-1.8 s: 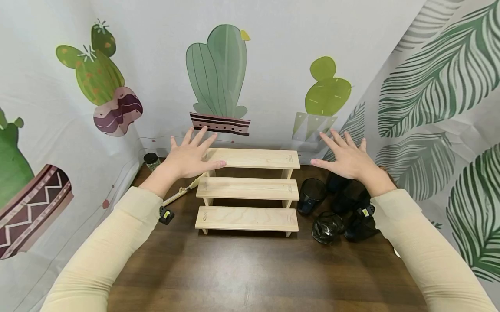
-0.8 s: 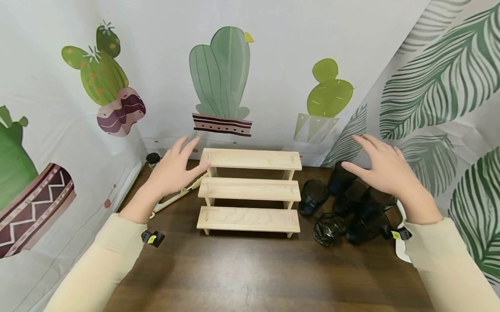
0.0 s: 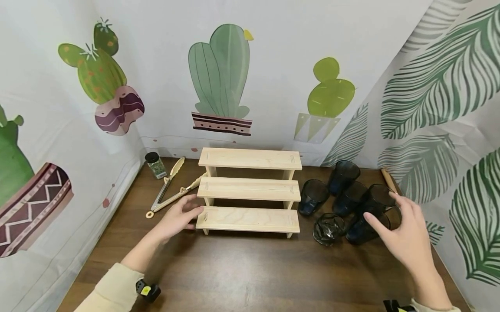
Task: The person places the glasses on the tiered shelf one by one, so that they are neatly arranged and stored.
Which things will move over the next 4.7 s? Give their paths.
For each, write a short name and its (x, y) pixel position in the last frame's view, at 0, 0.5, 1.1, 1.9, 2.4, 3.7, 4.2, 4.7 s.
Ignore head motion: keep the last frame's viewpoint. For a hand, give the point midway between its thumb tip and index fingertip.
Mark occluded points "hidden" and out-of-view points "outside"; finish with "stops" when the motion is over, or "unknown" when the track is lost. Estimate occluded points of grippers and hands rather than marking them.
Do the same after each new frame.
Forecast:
tall blue-gray glass: (365, 228) (369, 227) (368, 228) (378, 224) (386, 206) (282, 153) (248, 143) (234, 139)
left hand: (201, 201) (204, 208) (205, 211) stops
right hand: (381, 203) (373, 215) (369, 224) (379, 219) (387, 203) (282, 150) (248, 139) (234, 134)

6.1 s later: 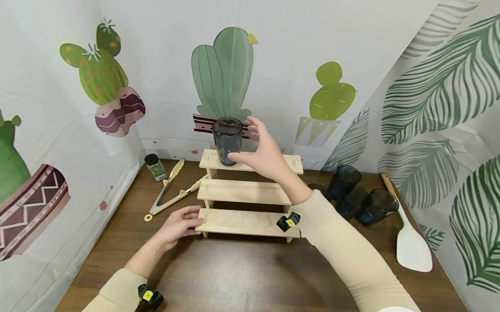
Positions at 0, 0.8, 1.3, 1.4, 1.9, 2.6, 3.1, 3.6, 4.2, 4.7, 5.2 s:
short textured green glass: (330, 234) (330, 234) (330, 234) (330, 234) (330, 234) (334, 233) (333, 234) (335, 234) (342, 231) (342, 212) (327, 186)
right hand: (240, 135) (306, 149) (339, 181) (343, 187) (336, 219) (331, 232) (330, 234) (332, 233) (338, 230) (340, 209) (325, 180)

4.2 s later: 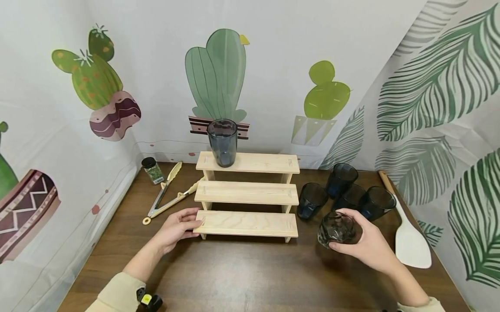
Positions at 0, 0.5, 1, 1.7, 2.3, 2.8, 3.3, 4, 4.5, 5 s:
short textured green glass: (337, 230) (337, 210) (321, 184) (286, 158) (274, 152) stops
right hand: (335, 228) (336, 207) (320, 179) (286, 153) (275, 147) (274, 146) (289, 146) (314, 167) (313, 188) (313, 196)

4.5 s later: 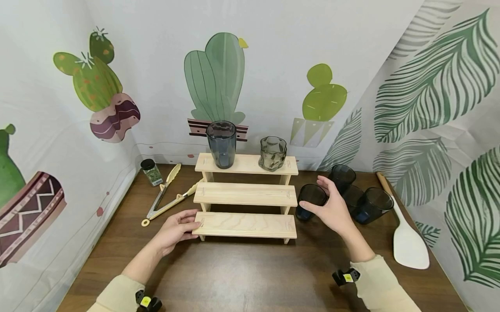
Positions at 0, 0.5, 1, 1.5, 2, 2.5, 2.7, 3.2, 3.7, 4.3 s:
smoky gray glass: (310, 202) (311, 201) (311, 201) (313, 201) (319, 197) (313, 188) (301, 188) (267, 183) (237, 180) (223, 179)
right hand: (311, 189) (311, 197) (309, 202) (311, 203) (318, 196) (312, 188) (299, 188) (265, 184) (237, 181) (223, 179)

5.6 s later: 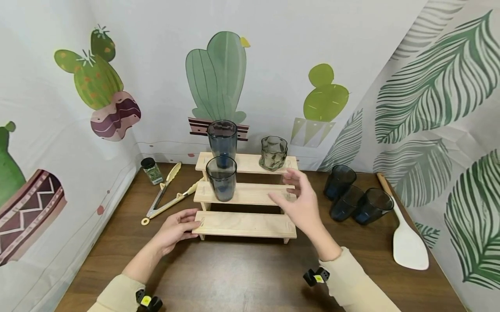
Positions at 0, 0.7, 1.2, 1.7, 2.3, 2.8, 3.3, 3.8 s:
smoky gray glass: (346, 204) (346, 204) (346, 204) (347, 201) (346, 201) (344, 201) (344, 201) (340, 195)
right hand: (280, 181) (341, 189) (349, 197) (351, 197) (347, 197) (346, 198) (345, 198) (342, 190)

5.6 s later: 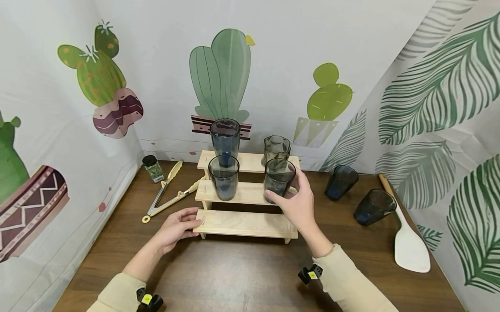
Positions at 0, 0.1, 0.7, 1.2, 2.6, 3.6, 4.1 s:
right hand: (279, 178) (279, 178) (294, 177) (338, 177) (379, 204) (376, 201) (368, 198)

